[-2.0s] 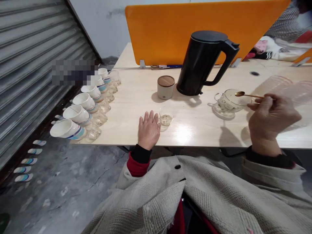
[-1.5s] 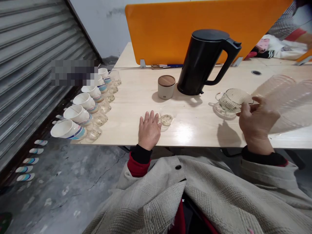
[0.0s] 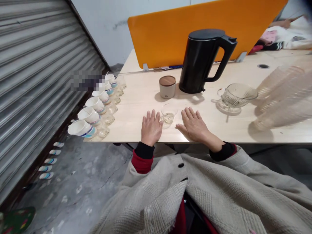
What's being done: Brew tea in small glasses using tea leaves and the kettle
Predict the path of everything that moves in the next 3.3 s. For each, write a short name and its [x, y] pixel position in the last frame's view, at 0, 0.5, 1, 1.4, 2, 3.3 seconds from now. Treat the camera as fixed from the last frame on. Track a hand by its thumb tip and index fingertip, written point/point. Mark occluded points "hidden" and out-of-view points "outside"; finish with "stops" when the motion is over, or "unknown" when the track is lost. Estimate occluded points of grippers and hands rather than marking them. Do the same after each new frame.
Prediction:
right hand: [176, 124]/[182, 111] [176, 124]/[183, 111] [176, 124]/[182, 111] [175, 124]/[182, 111] [175, 124]/[182, 111] [173, 122]/[179, 105]

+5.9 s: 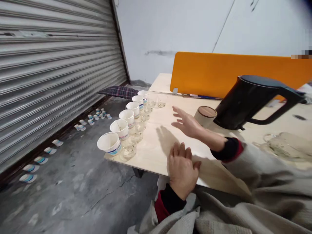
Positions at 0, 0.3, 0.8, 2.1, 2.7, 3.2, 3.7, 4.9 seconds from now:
small clear plastic cup: hidden hidden hidden [259, 149] [211, 139] stops
beige tea canister: [204, 118] [204, 118] [204, 118] [204, 118] [204, 118] [204, 118] [201, 118] [218, 165]
round wooden lid: [207, 112] [207, 112] [207, 112] [207, 112] [207, 112] [207, 112] [203, 110] [225, 160]
left hand: [199, 161]/[189, 147] [195, 159]/[188, 148] [194, 157]/[186, 147] [194, 158]/[187, 147] [195, 159]/[188, 147] [195, 159]/[187, 147] [194, 159]/[188, 148] [226, 177]/[212, 148]
right hand: [169, 122]/[171, 104] [241, 173]/[231, 164] outside [273, 155]/[267, 159] [213, 142]/[210, 145] [221, 134]/[220, 122] [196, 115]/[199, 104] [224, 175]/[228, 143]

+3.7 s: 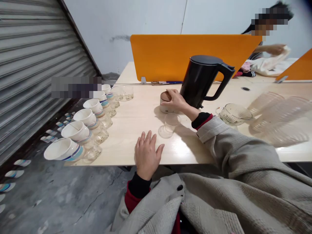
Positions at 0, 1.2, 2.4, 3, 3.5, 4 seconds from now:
beige tea canister: [166, 105] [178, 144] [181, 143] [179, 142] [174, 144] [175, 145]
round wooden lid: [166, 97] [180, 139] [184, 137] [182, 136] [176, 140] [191, 125]
left hand: [161, 144]/[156, 135] [184, 152]/[172, 131] [186, 154]/[173, 133] [186, 154]/[171, 132] [181, 155]/[169, 132] [182, 157]/[168, 133]
right hand: [160, 103]/[162, 91] [177, 152]/[179, 124] unknown

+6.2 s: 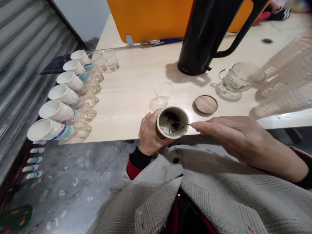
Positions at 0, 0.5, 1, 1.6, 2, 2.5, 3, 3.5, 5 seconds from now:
gold long-handled spoon: [188, 124] [186, 128] [185, 127] [185, 118] [189, 98] [175, 87] [270, 62] [250, 83] hidden
beige tea canister: [173, 124] [173, 124] [174, 125] [172, 122] [168, 120] [168, 120] [166, 119] [167, 119] [163, 123]
round wooden lid: [206, 104] [206, 104] [206, 104] [206, 104] [206, 104] [206, 104] [206, 104] [206, 104] [164, 118]
left hand: [178, 136]/[162, 111] [179, 137]/[163, 111] [179, 138]/[164, 112] [178, 135]/[161, 110] [177, 133]/[157, 109] [177, 133]/[157, 108] [174, 131]/[157, 109] [175, 132]/[157, 108] [176, 133]/[158, 108]
right hand: [212, 132]/[190, 130] [206, 131]/[196, 140] [201, 130]/[197, 141] [207, 107]/[202, 112] [215, 89]/[212, 93] [193, 92]/[183, 91] [298, 75]/[290, 69] [261, 83]/[267, 72] [157, 135]/[152, 108]

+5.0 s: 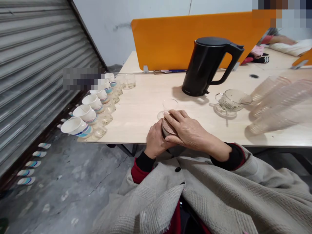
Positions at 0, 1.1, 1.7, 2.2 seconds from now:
beige tea canister: [169, 130] [164, 84] stops
round wooden lid: [170, 125] [164, 76] stops
left hand: [180, 140]/[165, 118] [181, 140]/[172, 124] stops
right hand: [163, 138]/[161, 116] [160, 81]/[163, 74] [160, 84]/[158, 78] [156, 85]/[153, 71]

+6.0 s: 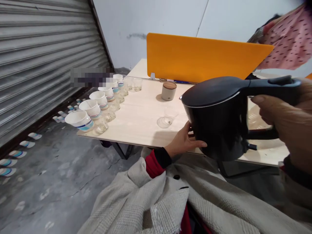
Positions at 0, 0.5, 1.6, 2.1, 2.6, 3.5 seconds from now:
left hand: [210, 145]/[200, 125] [207, 141]/[201, 123] [206, 138]/[204, 125] [205, 137]/[204, 127] [205, 139]/[202, 126] [197, 137]/[195, 126]
right hand: [249, 96]/[258, 100] [225, 89]/[237, 95] unknown

